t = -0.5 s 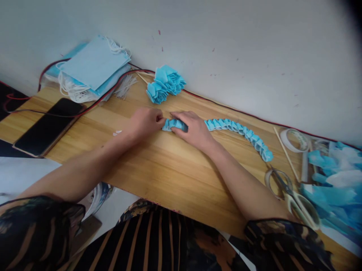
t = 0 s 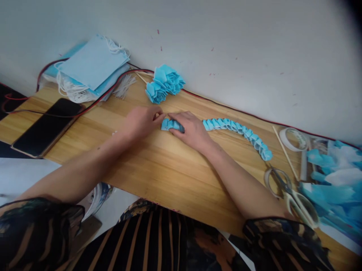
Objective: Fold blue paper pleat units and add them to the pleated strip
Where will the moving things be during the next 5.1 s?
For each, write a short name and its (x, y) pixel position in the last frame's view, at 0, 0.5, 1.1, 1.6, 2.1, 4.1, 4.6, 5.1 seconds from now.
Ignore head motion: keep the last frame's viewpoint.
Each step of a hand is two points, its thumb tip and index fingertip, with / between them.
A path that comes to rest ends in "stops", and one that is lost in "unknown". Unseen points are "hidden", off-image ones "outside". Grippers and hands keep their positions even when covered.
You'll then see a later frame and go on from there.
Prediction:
blue pleated paper strip: (223, 123) (223, 123) (222, 123) (224, 124) (213, 123) (221, 128) stops
white-handled scissors: (290, 194) (290, 194) (290, 194) (290, 194) hidden (270, 193) stops
left hand: (165, 116)/(161, 119) (162, 131)/(166, 132) (160, 132)/(159, 136) (159, 132)/(162, 134) unknown
right hand: (171, 129)/(165, 116) (167, 131)/(164, 116) (165, 128)/(163, 116) (181, 112)/(174, 97) (263, 148)/(265, 132) (274, 188)/(268, 174) outside outside

